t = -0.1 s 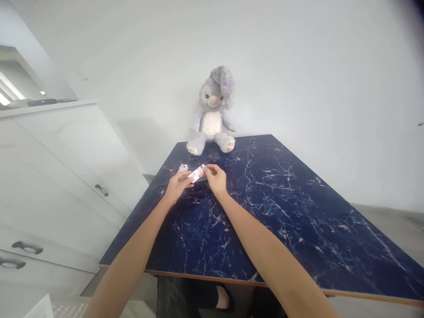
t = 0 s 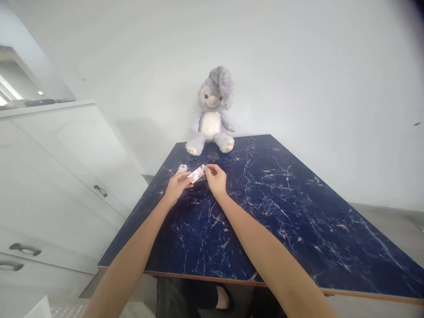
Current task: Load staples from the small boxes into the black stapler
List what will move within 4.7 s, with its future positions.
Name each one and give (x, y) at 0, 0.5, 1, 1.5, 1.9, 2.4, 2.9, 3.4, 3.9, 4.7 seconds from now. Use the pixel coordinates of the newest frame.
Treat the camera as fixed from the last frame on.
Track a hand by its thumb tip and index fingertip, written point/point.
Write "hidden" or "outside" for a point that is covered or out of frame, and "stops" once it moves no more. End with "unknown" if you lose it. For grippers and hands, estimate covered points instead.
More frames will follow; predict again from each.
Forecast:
black stapler: hidden hidden hidden hidden hidden (194, 176) (190, 178) (188, 177) (190, 178) (184, 175)
small red and white staple box: (196, 175) (194, 175) (191, 175) (193, 174) (193, 175) (173, 175) hidden hidden hidden (172, 182)
left hand: (193, 178)/(192, 174) (191, 177)/(190, 174) (186, 175)/(187, 171) (186, 174)/(186, 171) (189, 176)/(188, 172) (167, 172)/(168, 171) (183, 184)/(184, 173) (184, 183)/(184, 171) (177, 182)/(180, 175) (200, 190)/(201, 178)
right hand: (207, 168)/(206, 167) (209, 167)/(207, 165) (203, 171)/(199, 169) (204, 170)/(201, 168) (202, 173)/(198, 169) (210, 174)/(210, 163) (210, 177)/(213, 165) (202, 182)/(202, 162) (208, 177)/(204, 170) (214, 168)/(209, 165)

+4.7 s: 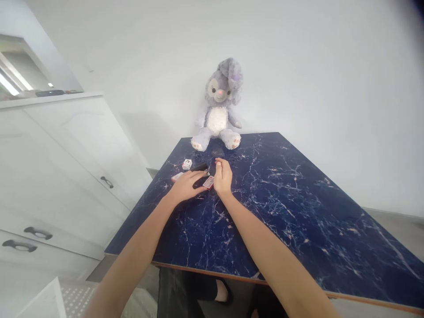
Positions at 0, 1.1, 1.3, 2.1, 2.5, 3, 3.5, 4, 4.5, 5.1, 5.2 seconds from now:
black stapler: (201, 168) (201, 168) (201, 168) (201, 168) (193, 169) (220, 181) (233, 190) (231, 188) (227, 191) stops
small red and white staple box: (177, 177) (178, 173) (175, 172) (179, 172) (188, 176) (201, 182) (216, 189) (214, 186) (214, 186) hidden hidden
small red and white staple box: hidden (188, 186) (186, 185) (192, 181) (193, 181) (206, 200) (215, 214) (215, 214) (215, 214) (229, 189) (229, 188)
staple box with red-bordered label: (209, 182) (200, 173) (202, 172) (202, 172) (202, 172) (225, 193) (243, 211) stops
white box with black print: (187, 164) (187, 164) (187, 164) (187, 164) (188, 161) (207, 170) (233, 182) stops
left hand: (205, 186)/(206, 174) (173, 170)/(175, 169) (179, 170)/(181, 168) (183, 172)/(184, 168) (183, 163)/(184, 159) (218, 187)/(221, 176) (215, 196)/(219, 183) (213, 190)/(215, 179) (206, 182)/(210, 171) (218, 186)/(224, 179) (221, 187)/(225, 181)
right hand: (220, 164)/(215, 161) (200, 179)/(201, 173) (191, 190)/(192, 182) (198, 183)/(197, 181) (207, 176)/(203, 170) (235, 184)/(228, 176) (242, 198)/(240, 193) (263, 189)/(258, 189) (234, 216)/(227, 206) (238, 196)/(238, 176) (239, 195)/(238, 176)

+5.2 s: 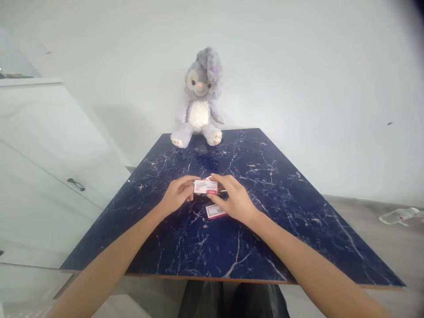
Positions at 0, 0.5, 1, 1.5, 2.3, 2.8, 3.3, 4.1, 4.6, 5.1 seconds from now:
small red and white staple box: (205, 187) (201, 187) (194, 179) (194, 183) (202, 187) (202, 189) (196, 205) stops
left hand: (195, 187)/(200, 181) (194, 185)/(192, 182) (185, 177)/(187, 177) (191, 181)/(190, 178) (199, 190)/(197, 183) (205, 197)/(207, 183) (193, 188)/(197, 188) (195, 189)/(198, 183) (195, 190)/(197, 185) (188, 194)/(193, 184)
right hand: (212, 195)/(211, 176) (215, 194)/(209, 179) (220, 188)/(213, 178) (219, 190)/(217, 188) (222, 179)/(218, 177) (212, 189)/(209, 185) (228, 175)/(227, 171) (223, 191)/(222, 188) (229, 186)/(225, 182) (237, 188)/(232, 186)

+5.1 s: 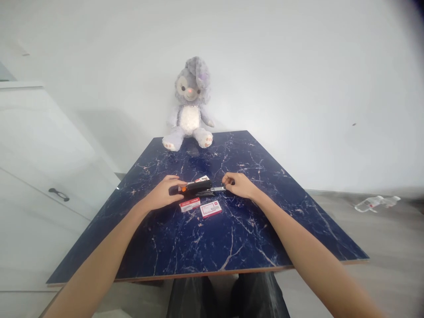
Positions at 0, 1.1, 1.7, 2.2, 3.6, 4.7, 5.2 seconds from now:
black stapler: (197, 188) (196, 189) (204, 184) (210, 188) (211, 182) (208, 186) (208, 186)
small red and white staple box: hidden hidden hidden hidden (189, 197) (201, 199) hidden
small red and white staple box: (189, 204) (189, 204) (189, 204) (190, 201) (199, 206) stops
staple box with red-bordered label: (211, 208) (211, 208) (211, 208) (211, 208) (211, 208) (207, 212) (196, 196)
left hand: (182, 196)/(186, 185) (183, 196)/(186, 185) (194, 197)/(195, 186) (193, 199)/(196, 193) (190, 205)/(198, 190) (204, 213)/(205, 184) (202, 210)/(198, 177)
right hand: (229, 186)/(224, 185) (214, 190)/(223, 194) (217, 178)/(225, 191) (211, 184)/(223, 193) (207, 194)/(218, 196) (213, 217)/(213, 211) (204, 197)/(204, 192)

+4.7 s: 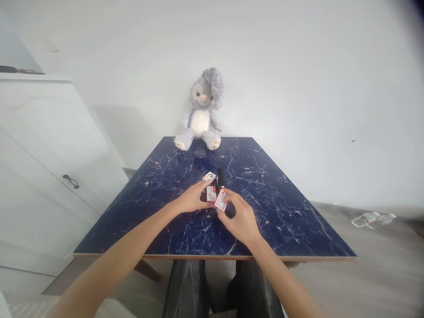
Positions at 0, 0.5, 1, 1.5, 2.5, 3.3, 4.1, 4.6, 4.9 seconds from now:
black stapler: (221, 180) (221, 180) (221, 181) (220, 182) (220, 182) (220, 183) (220, 182) (222, 179) (235, 174)
small red and white staple box: (213, 196) (213, 196) (213, 196) (213, 196) (213, 196) (214, 198) (213, 198) (216, 197) (230, 191)
staple box with red-bordered label: (221, 201) (210, 188) (213, 189) (211, 188) (212, 189) (211, 188) (212, 188) (215, 187) (227, 181)
white box with black print: (209, 178) (209, 178) (208, 176) (208, 176) (210, 178) (210, 178) (210, 178) (211, 177) (223, 172)
left hand: (213, 205)/(215, 180) (211, 203)/(210, 174) (212, 202)/(211, 175) (214, 200)/(213, 177) (203, 181)/(207, 177) (213, 201)/(208, 174) (210, 200)/(209, 175) (214, 200)/(212, 176) (228, 194)/(226, 173)
right hand: (223, 208)/(223, 203) (216, 191)/(215, 187) (220, 184)/(222, 178) (219, 185)/(222, 179) (219, 185)/(222, 179) (219, 185)/(222, 180) (219, 185)/(222, 179) (223, 183)/(223, 178) (236, 177)/(233, 173)

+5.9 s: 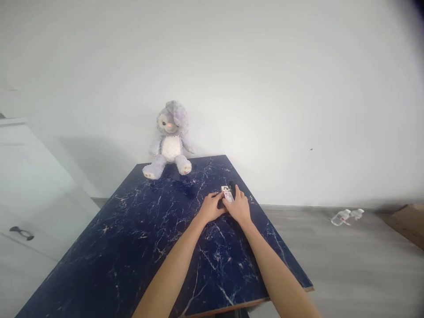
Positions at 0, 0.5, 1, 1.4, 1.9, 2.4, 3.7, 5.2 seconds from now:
black stapler: (232, 188) (233, 189) (233, 196) (233, 196) (233, 196) (233, 196) hidden (142, 206)
small red and white staple box: (219, 213) (230, 207) (230, 207) (230, 207) (230, 207) (230, 207) hidden (133, 226)
staple box with red-bordered label: (229, 196) (229, 198) (229, 198) (229, 198) (229, 198) (229, 198) hidden (132, 216)
white box with black print: (225, 189) (225, 189) (225, 189) (225, 189) (225, 189) (225, 189) hidden (135, 205)
left hand: (228, 209)/(225, 193) (197, 207)/(200, 201) (168, 217)/(170, 205) (173, 220)/(179, 215) (173, 220)/(176, 214) (173, 220)/(176, 215) (167, 215)/(170, 220) (119, 209)/(128, 213)
right hand: (226, 198)/(237, 185) (236, 193)/(239, 189) (204, 210)/(205, 197) (181, 214)/(181, 214) (180, 219)/(179, 215) (180, 219)/(179, 216) (218, 192)/(224, 184) (135, 211)/(144, 208)

